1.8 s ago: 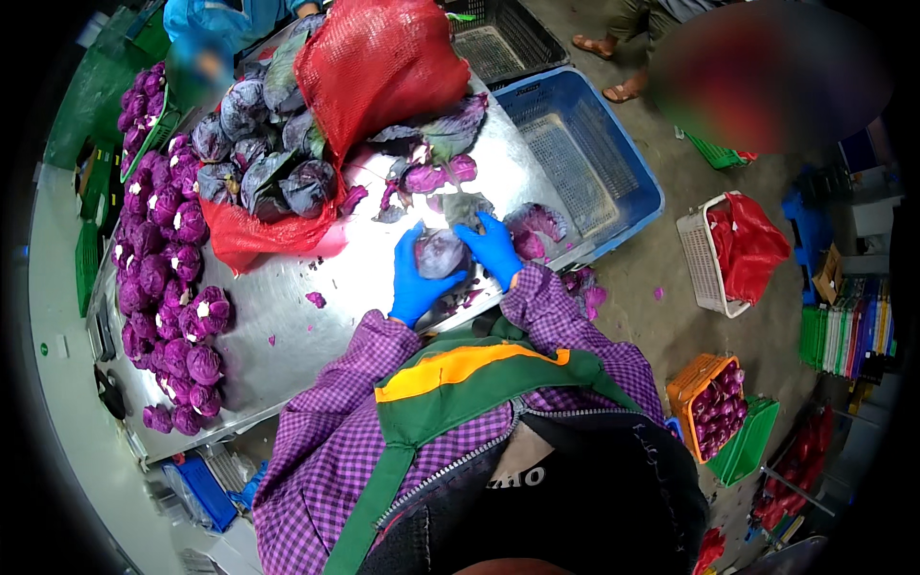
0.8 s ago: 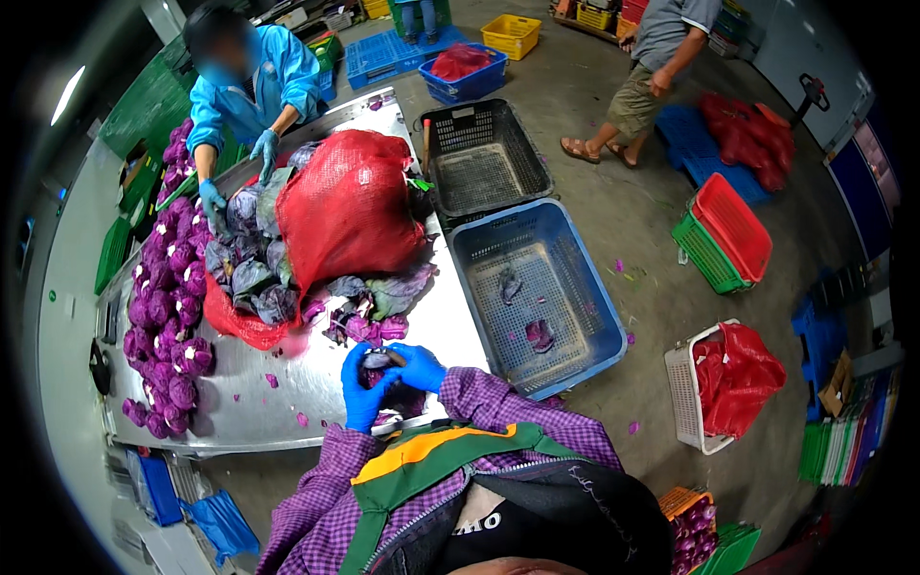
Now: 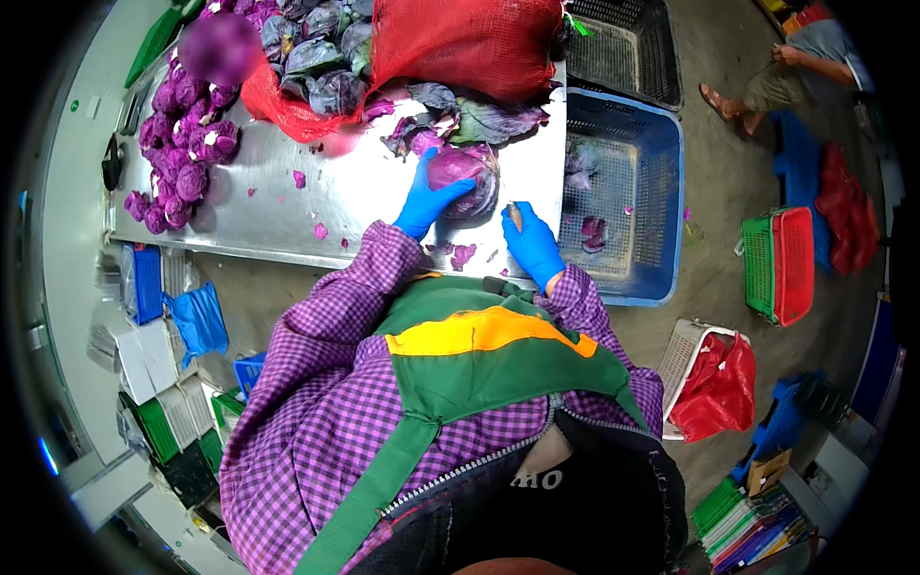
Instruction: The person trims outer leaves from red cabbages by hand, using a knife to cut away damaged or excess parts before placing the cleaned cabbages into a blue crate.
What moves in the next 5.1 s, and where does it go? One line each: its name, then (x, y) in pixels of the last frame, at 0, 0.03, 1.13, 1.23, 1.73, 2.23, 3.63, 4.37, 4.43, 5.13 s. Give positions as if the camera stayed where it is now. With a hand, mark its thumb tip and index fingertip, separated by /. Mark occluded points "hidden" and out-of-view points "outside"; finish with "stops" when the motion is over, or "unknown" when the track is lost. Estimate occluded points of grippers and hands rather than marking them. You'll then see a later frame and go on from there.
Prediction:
red cabbage with dark outer leaves: (463, 181) (463, 181) (468, 179) (460, 180) (448, 186) (508, 191) (528, 198) stops
curved knife with wooden handle: (509, 201) (508, 202) (504, 182) (499, 183) (578, 198) (540, 200) (548, 191) (555, 188) (548, 184) (547, 188)
left hand: (469, 184)/(435, 150) (468, 183)/(436, 149) (472, 185)/(451, 141) (463, 191)/(446, 143) (439, 186)/(439, 156) (514, 197)/(500, 152) (533, 209)/(524, 157) (534, 203)/(523, 159) (533, 205)/(524, 160) (530, 192)/(521, 159)
right hand: (504, 217)/(510, 207) (504, 216)/(510, 207) (502, 208)/(509, 204) (501, 204)/(508, 194) (552, 200)/(561, 189) (537, 212)/(553, 182) (552, 203)/(562, 175) (559, 201)/(565, 174) (557, 193)/(562, 170) (548, 203)/(562, 178)

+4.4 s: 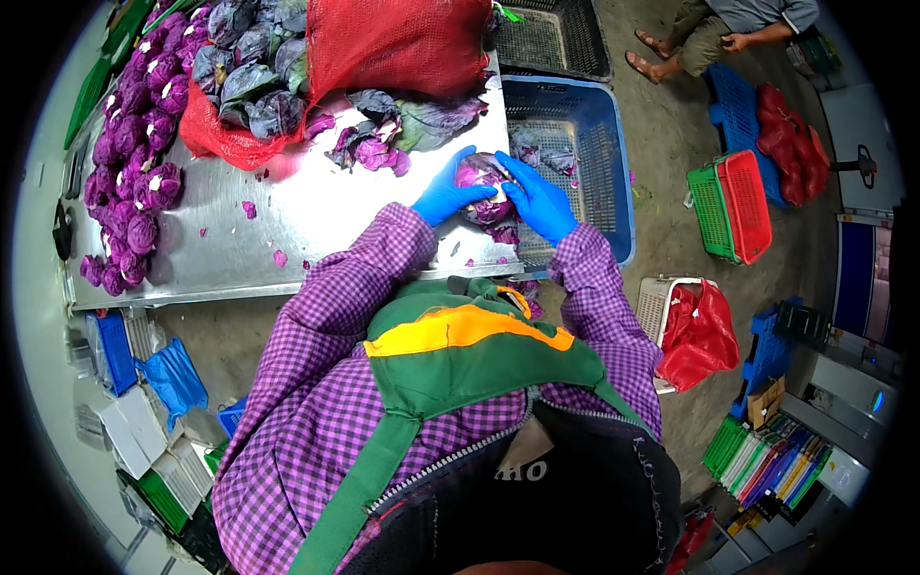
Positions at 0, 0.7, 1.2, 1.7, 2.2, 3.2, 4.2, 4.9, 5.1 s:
curved knife with wooden handle: (502, 170) (502, 174) (516, 179) (536, 168) (516, 168) (553, 174) (549, 169) (531, 180) (520, 185)
left hand: (491, 192)/(474, 151) (486, 180)/(470, 151) (491, 187)/(477, 157) (493, 199)/(488, 161) (493, 183)/(466, 135) (502, 207)/(471, 137) (495, 226)/(464, 152) (502, 229)/(486, 161) (502, 226)/(483, 160)
right hand: (513, 177)/(513, 154) (505, 188)/(514, 162) (518, 197)/(528, 166) (530, 173)/(537, 167) (502, 185)/(515, 162) (542, 185)/(541, 185) (529, 176)/(538, 175) (523, 195)/(541, 176) (511, 206)/(534, 179)

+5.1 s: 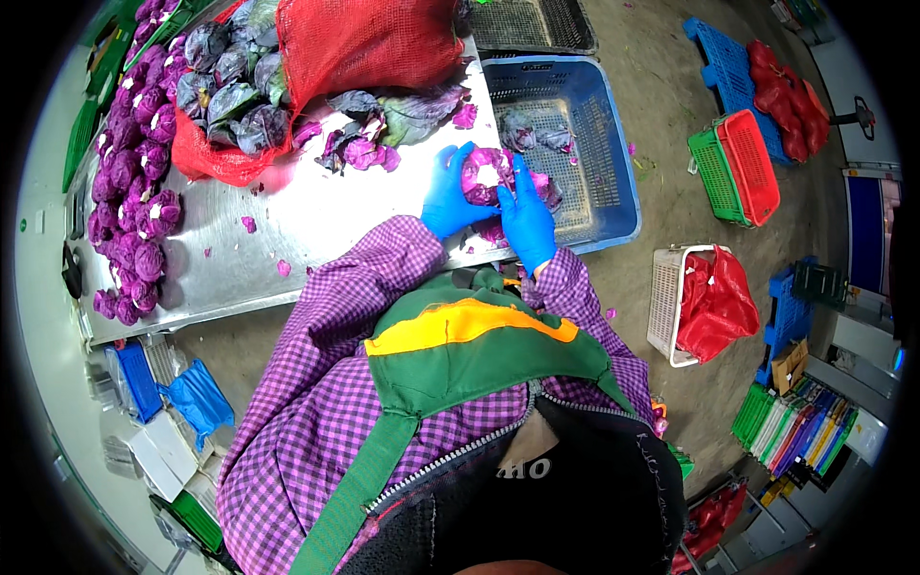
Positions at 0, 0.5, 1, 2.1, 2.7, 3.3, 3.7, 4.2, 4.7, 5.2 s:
red cabbage with dark outer leaves: (487, 177) (491, 177) (488, 177) (488, 184) (471, 186) (470, 176) (470, 175) (465, 169) (466, 165) (421, 171)
curved knife with wooden handle: (509, 165) (509, 163) (508, 163) (519, 152) (498, 162) (521, 174) (554, 156) (504, 163) (509, 153) (497, 168)
left hand: (497, 209)/(469, 145) (500, 209)/(470, 147) (499, 208)/(470, 145) (495, 220)/(474, 151) (480, 225)/(453, 154) (489, 187)/(453, 144) (481, 181)/(454, 147) (468, 158)/(439, 147) (468, 151)/(453, 146) (435, 173)/(402, 143)
right hand: (502, 187)/(522, 158) (503, 188)/(522, 159) (502, 193)/(519, 157) (509, 180)/(517, 159) (498, 179)/(493, 155) (516, 180)/(520, 169) (539, 172)/(542, 176) (492, 183)/(508, 156) (495, 183)/(508, 160) (482, 184)/(486, 167)

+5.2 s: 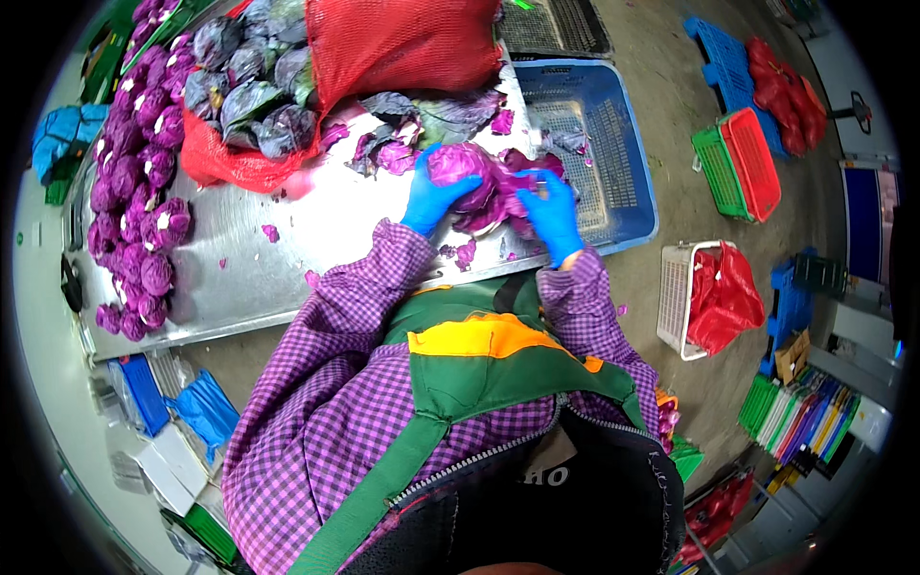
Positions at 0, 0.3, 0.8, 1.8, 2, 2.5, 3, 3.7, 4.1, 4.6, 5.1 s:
red cabbage with dark outer leaves: (460, 177) (473, 162) (490, 163) (498, 177) (502, 181) (506, 195) (498, 174) (482, 169) (497, 168) (496, 166) (481, 146)
curved knife with wooden handle: (538, 175) (548, 132) (544, 119) (529, 147) (522, 166) (525, 171) (548, 144) (532, 135) (569, 119) (561, 111) (525, 119)
left hand: (478, 180)/(438, 148) (498, 192)/(449, 129) (510, 206)/(466, 134) (519, 211)/(494, 160) (520, 219)/(507, 170) (520, 224)/(506, 172) (510, 208)/(481, 145) (502, 206)/(461, 138) (512, 207)/(482, 130) (511, 206)/(481, 127) (497, 174)/(454, 119)
right hand: (523, 190)/(526, 174) (529, 166)/(545, 136) (527, 151)/(526, 138) (520, 181)/(525, 165) (529, 190)/(536, 168) (528, 196)/(531, 170) (547, 171)/(543, 162) (520, 155)/(521, 158) (545, 151)/(547, 143) (549, 154)/(546, 138) (520, 154)/(535, 133)

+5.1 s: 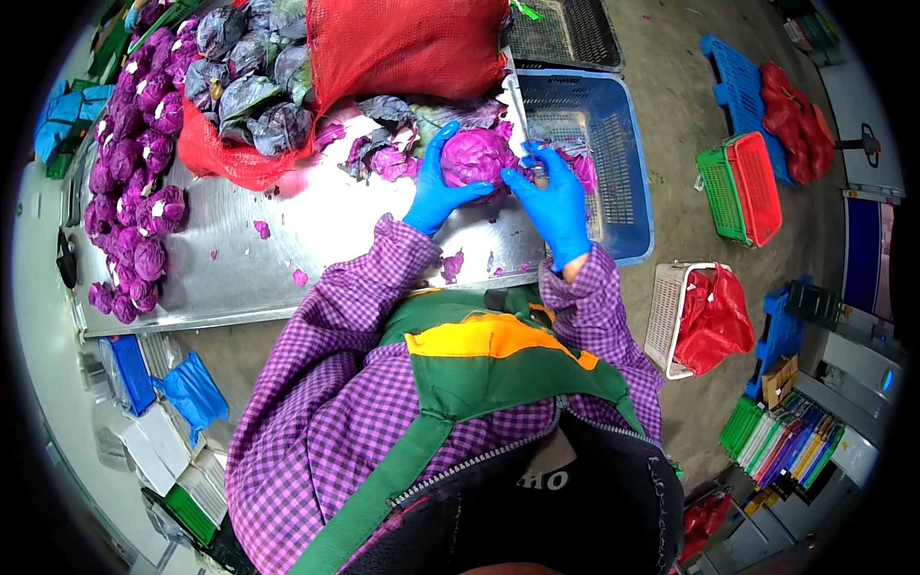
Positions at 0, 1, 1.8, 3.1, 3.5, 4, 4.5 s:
red cabbage with dark outer leaves: (476, 161) (468, 178) (446, 152) (117, 205) (115, 137) stops
red cabbage with gray-green outer leaves: hidden hidden (288, 4) (288, 4) (288, 4) (255, 30) (441, 120)
curved knife with wooden handle: (525, 135) (527, 148) (580, 152) (572, 173) (564, 167) (560, 163) (529, 112)
left hand: (490, 189)/(453, 128) (438, 138)/(484, 146) (414, 138)/(475, 126) (132, 183)/(139, 179) (332, 6)/outside (236, 58)/(241, 47) (410, 142)/(432, 127)
right hand: (516, 171)/(534, 150) (507, 189)/(516, 156) (551, 162)/(542, 157) (558, 176)/(560, 177) (555, 174)/(558, 176) (537, 158)/(540, 152) (488, 143)/(496, 115)

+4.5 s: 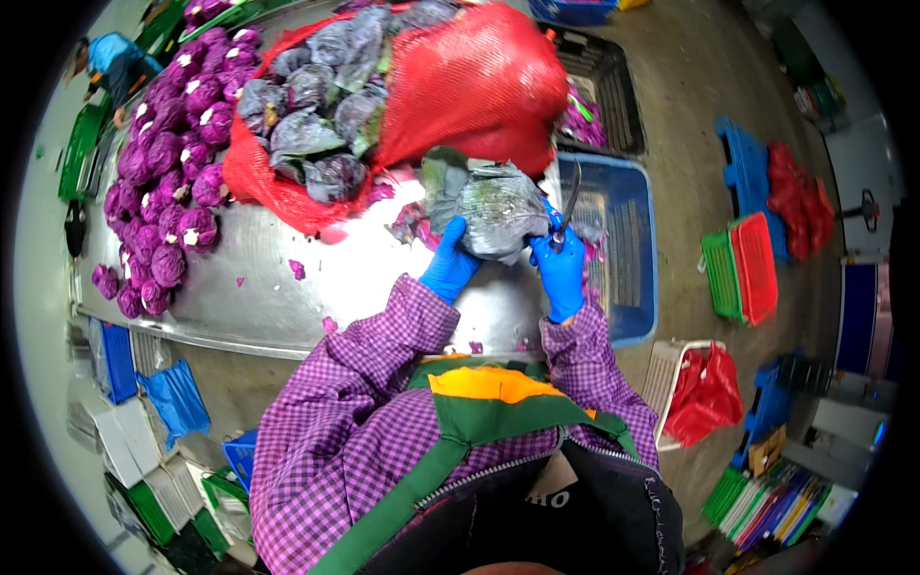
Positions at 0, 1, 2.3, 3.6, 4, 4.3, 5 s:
red cabbage with gray-green outer leaves: (497, 210) (522, 272) (524, 267) (529, 266) (522, 267) (523, 267) (530, 274)
curved knife with wooden handle: (569, 210) (533, 295) (579, 261) (543, 241) (548, 262) (531, 257) (561, 256)
left hand: (458, 221)/(476, 207) (523, 283)/(509, 227) (518, 264)/(494, 231) (525, 282)/(517, 224) (518, 275)/(504, 226) (522, 274)/(508, 228) (520, 270)/(530, 224)
right hand: (531, 234)/(539, 208) (525, 309)/(530, 303) (570, 279)/(591, 259) (549, 257)/(548, 234) (544, 281)/(560, 251) (533, 281)/(548, 252) (549, 275)/(571, 246)

